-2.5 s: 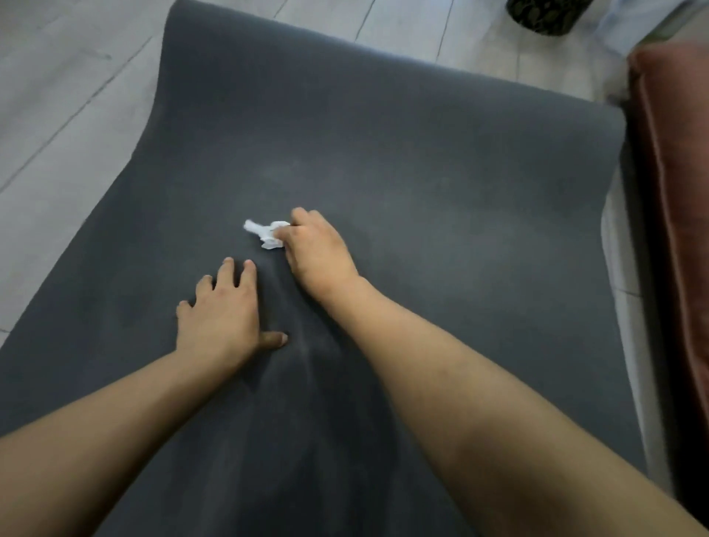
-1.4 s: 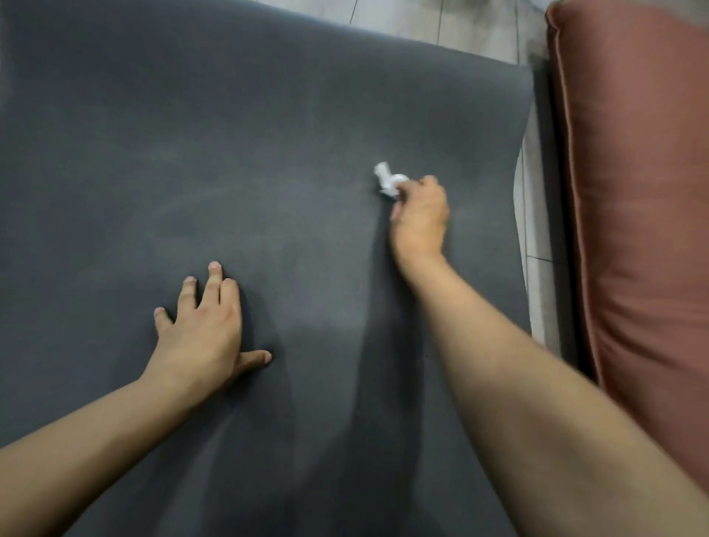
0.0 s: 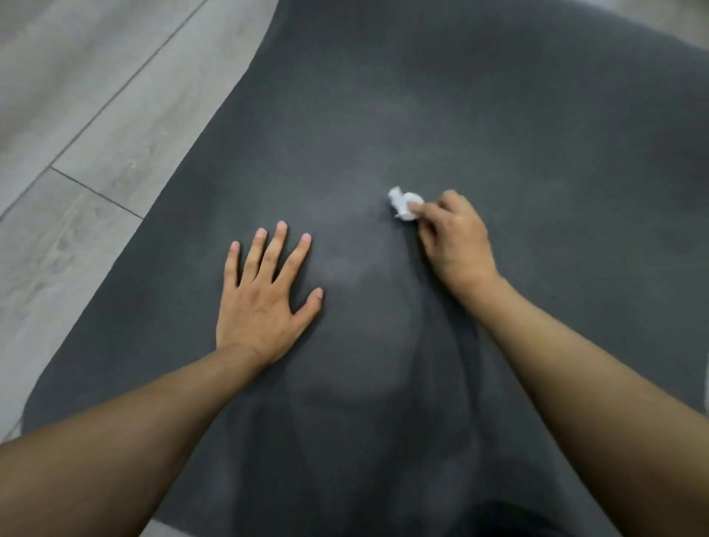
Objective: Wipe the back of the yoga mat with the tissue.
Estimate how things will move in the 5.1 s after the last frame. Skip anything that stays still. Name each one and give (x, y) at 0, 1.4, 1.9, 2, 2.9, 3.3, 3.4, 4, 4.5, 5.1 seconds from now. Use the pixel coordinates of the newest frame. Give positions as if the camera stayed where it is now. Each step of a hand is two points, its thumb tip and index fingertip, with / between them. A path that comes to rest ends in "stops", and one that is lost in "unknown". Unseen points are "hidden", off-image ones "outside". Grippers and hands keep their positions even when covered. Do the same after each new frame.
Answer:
crumpled white tissue: (405, 205) (694, 252) (303, 377) (274, 324) (131, 250) (74, 325) (35, 434) (44, 481) (193, 252) (177, 238)
dark gray yoga mat: (410, 244) (410, 244) (410, 244) (410, 244) (410, 244) (378, 231) (381, 227) (392, 226) (404, 211) (404, 211)
left hand: (315, 291)/(301, 237) (495, 318)/(499, 274) (305, 295)/(309, 254) (224, 294)/(216, 251) (140, 321)/(133, 283) (45, 351)/(66, 323) (21, 372)/(46, 343) (37, 379)/(55, 353) (123, 347)/(129, 309) (127, 336)/(130, 308)
right hand: (441, 217)/(430, 205) (691, 274)/(680, 262) (332, 376)/(318, 362) (295, 312)/(284, 305) (158, 250)/(158, 250) (104, 332)/(96, 328) (87, 410)/(75, 408) (86, 462)/(80, 459) (224, 250)/(207, 244) (207, 253)/(199, 245)

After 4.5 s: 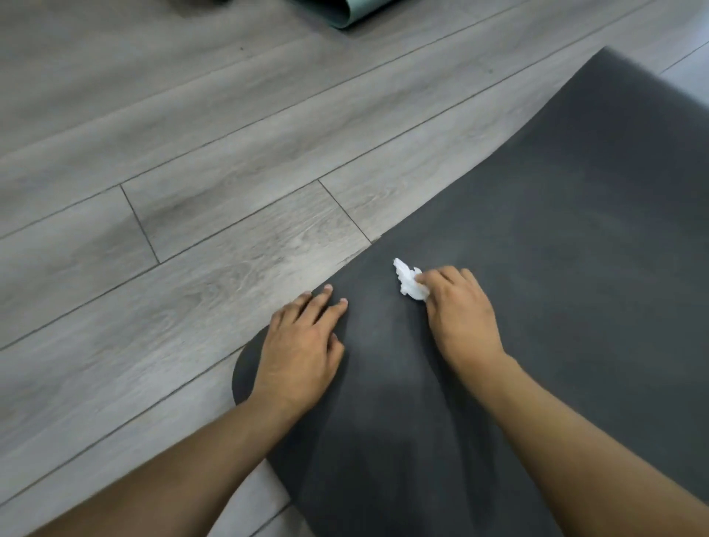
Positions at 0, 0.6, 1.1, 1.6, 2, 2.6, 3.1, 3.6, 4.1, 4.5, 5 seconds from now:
crumpled white tissue: (411, 281) (406, 265) (484, 255) (466, 310) (411, 387) (550, 298) (472, 438) (341, 505) (372, 463) (620, 476) (641, 406)
left hand: (331, 335)/(338, 305) (338, 328)/(338, 305) (326, 324)/(336, 303) (398, 304)/(411, 281) (420, 298)/(428, 276) (458, 290)/(470, 265) (461, 292)/(470, 267) (427, 334)/(442, 304) (366, 396)/(385, 364) (408, 426)/(426, 390) (483, 421)/(492, 403)
right hand: (438, 290)/(427, 279) (427, 288)/(418, 277) (488, 277)/(480, 269) (489, 319)/(478, 314) (433, 396)/(416, 381) (567, 326)/(558, 305) (524, 436)/(515, 433) (367, 534)/(354, 515) (395, 497)/(385, 479) (612, 507)/(606, 491) (658, 441)/(649, 434)

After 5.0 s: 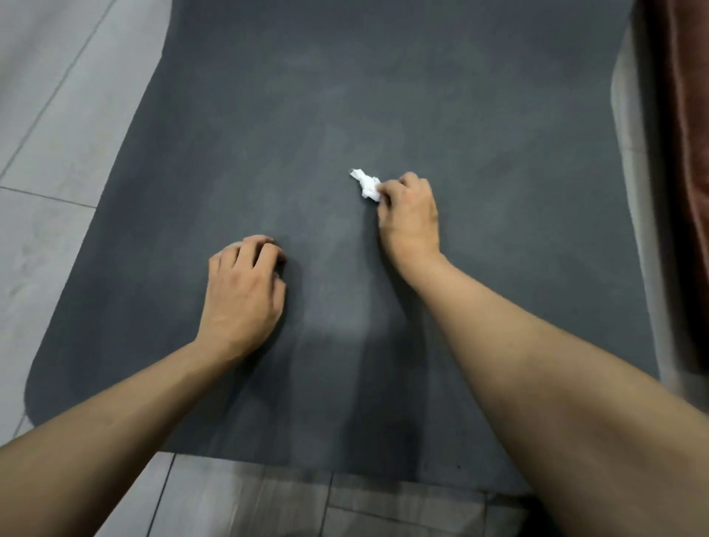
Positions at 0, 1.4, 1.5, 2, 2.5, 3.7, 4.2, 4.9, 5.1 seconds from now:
crumpled white tissue: (368, 185) (474, 105) (502, 97) (584, 147) (551, 226) (550, 369) (462, 386) (526, 245) (567, 232)
left hand: (270, 277)/(276, 260) (442, 220)/(447, 179) (442, 220)/(447, 179) (444, 222)/(447, 182) (404, 253)/(414, 216) (388, 355)/(413, 310) (407, 351)/(430, 303) (393, 316)/(395, 270) (391, 317)/(392, 270)
right hand: (388, 200)/(385, 200) (486, 129)/(476, 126) (532, 98)/(526, 102) (598, 167)/(585, 165) (580, 251)/(566, 245) (592, 409)/(581, 391) (492, 408)/(476, 391) (558, 262)/(548, 257) (566, 258)/(557, 245)

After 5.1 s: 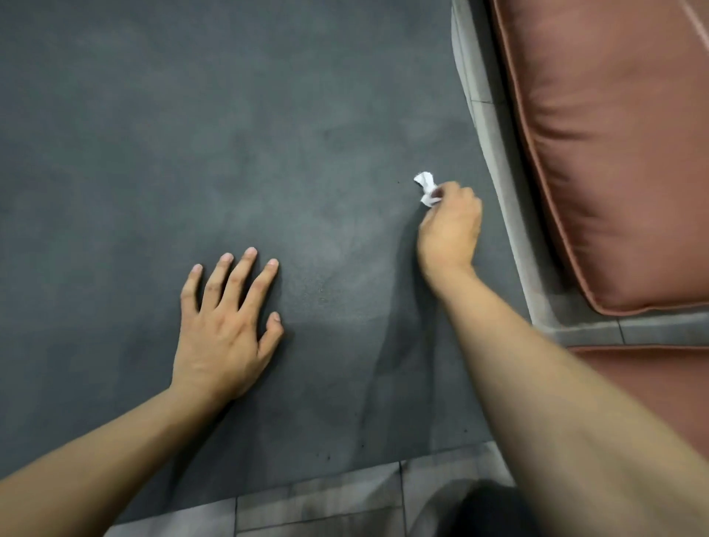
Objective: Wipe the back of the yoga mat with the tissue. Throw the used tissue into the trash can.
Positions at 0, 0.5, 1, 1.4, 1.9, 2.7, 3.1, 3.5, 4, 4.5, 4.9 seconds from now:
crumpled white tissue: (428, 189) (455, 161) (369, 167) (286, 116) (468, 108) (303, 83) hidden hidden hidden hidden hidden
left hand: (270, 313)/(263, 263) (269, 299)/(262, 264) (310, 213)/(303, 171) (315, 203)/(303, 155) (315, 200)/(306, 152) (143, 165)/(152, 134) unknown
right hand: (432, 215)/(423, 204) (463, 186)/(451, 182) (407, 176)/(391, 159) (312, 143)/(302, 136) (476, 136)/(462, 131) (338, 133)/(316, 109) unknown

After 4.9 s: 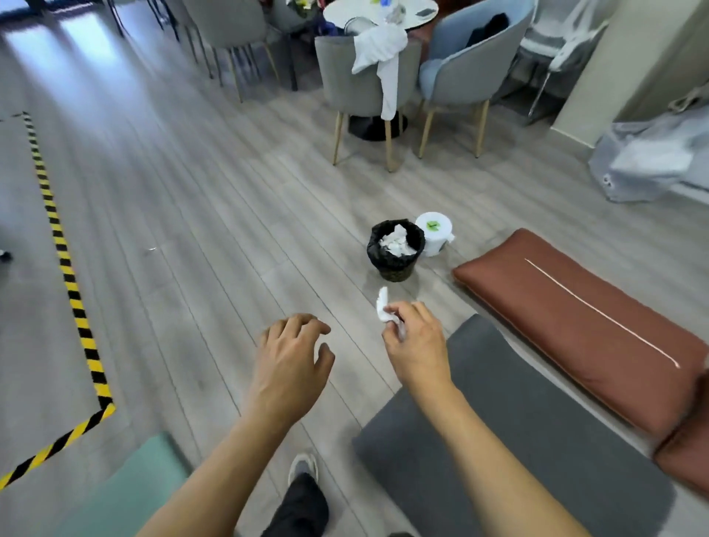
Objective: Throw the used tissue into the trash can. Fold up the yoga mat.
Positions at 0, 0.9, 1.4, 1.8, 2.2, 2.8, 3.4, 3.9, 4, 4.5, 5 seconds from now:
crumpled white tissue: (385, 307) (416, 206) (411, 220) hidden hidden hidden hidden hidden hidden hidden hidden
dark gray yoga mat: (515, 443) (515, 443) (515, 443) (515, 443) (515, 443) (515, 443) (515, 443) (515, 443) (515, 443) (498, 464) (482, 450)
left hand: (321, 343)/(324, 329) (392, 192)/(394, 197) (392, 220)/(395, 221) (408, 237)/(413, 239) (423, 314)/(426, 319) (407, 529)/(411, 533) outside outside outside outside outside
right hand: (392, 324)/(387, 310) (416, 211)/(416, 206) (410, 223)/(412, 218) (426, 250)/(433, 246) (442, 338)/(454, 338) outside outside outside outside outside outside

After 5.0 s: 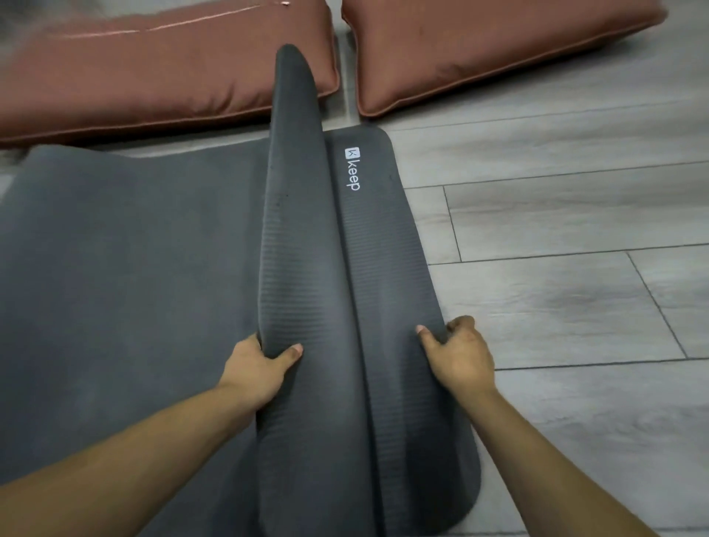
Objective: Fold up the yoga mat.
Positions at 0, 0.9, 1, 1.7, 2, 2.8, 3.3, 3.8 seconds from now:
dark gray yoga mat: (211, 316) (322, 296) (382, 300) (504, 353) (510, 328) outside outside outside
left hand: (298, 347)/(285, 344) (466, 334)/(474, 323) (557, 342)/(547, 329) (514, 354)/(500, 310) (373, 336)/(357, 190) unknown
right hand: (423, 328)/(444, 336) (671, 300)/(657, 325) outside (554, 211)/(585, 214) (285, 90)/(401, 117) unknown

